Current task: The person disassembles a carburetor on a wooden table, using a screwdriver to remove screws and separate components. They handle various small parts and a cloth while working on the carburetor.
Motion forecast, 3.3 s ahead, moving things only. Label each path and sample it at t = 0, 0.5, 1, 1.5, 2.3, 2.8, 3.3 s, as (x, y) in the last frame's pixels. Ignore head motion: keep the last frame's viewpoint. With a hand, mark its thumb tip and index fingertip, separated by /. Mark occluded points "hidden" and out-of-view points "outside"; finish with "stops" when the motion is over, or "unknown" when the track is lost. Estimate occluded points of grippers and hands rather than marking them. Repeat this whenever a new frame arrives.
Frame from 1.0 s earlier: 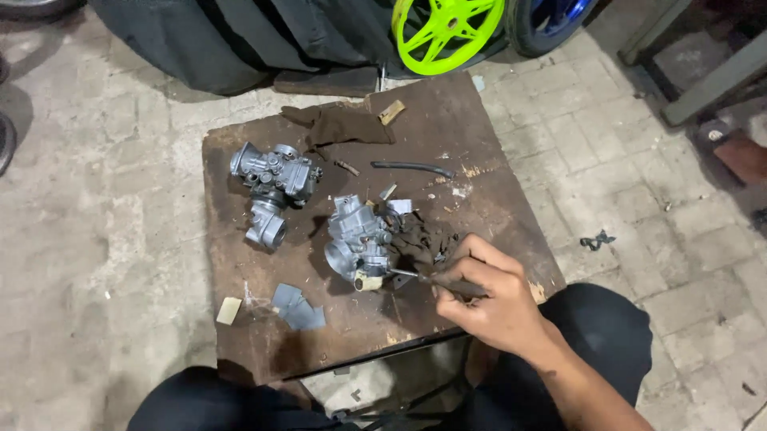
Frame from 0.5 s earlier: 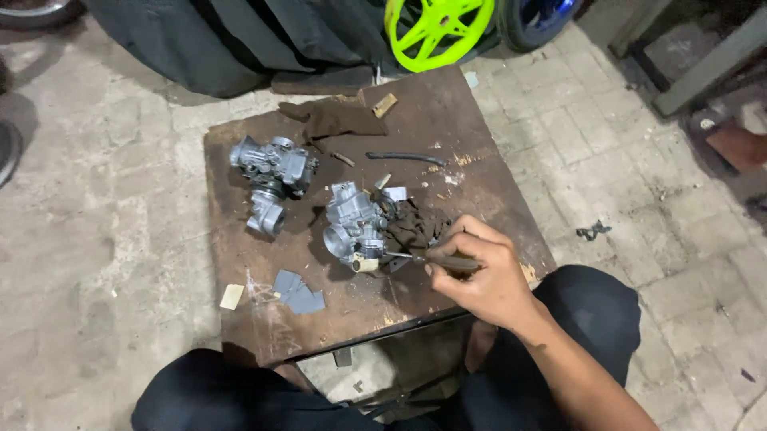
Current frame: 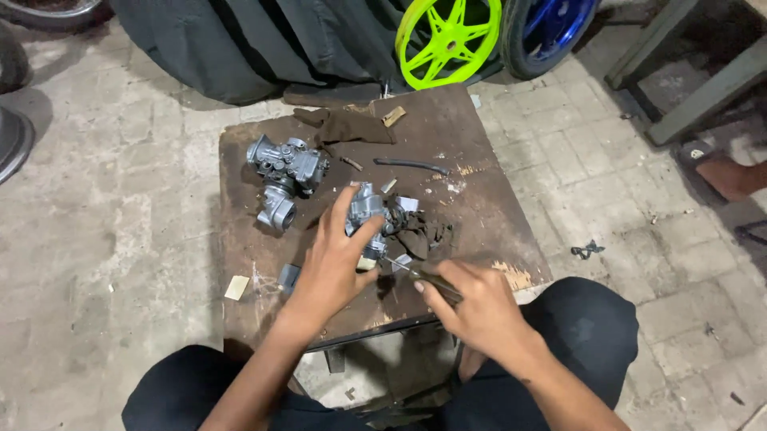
screwdriver with amber handle: (431, 281) (422, 315) (407, 334) (411, 320) (399, 320) (405, 267) (417, 307)
silver carburetor with cream plastic fitting: (368, 223) (369, 239) (363, 255) (363, 243) (355, 239) (351, 222) (363, 234)
left hand: (375, 268)/(380, 226) (365, 280)/(381, 257) (351, 290)/(373, 267) (357, 291)/(373, 263) (361, 284)/(363, 246) (346, 272)/(354, 225) (351, 279)/(369, 242)
right hand: (423, 282)/(429, 276) (414, 322)/(418, 314) (399, 337)/(407, 324) (401, 338)/(395, 306) (374, 308)/(375, 300) (372, 259)/(384, 268) (396, 288)/(402, 301)

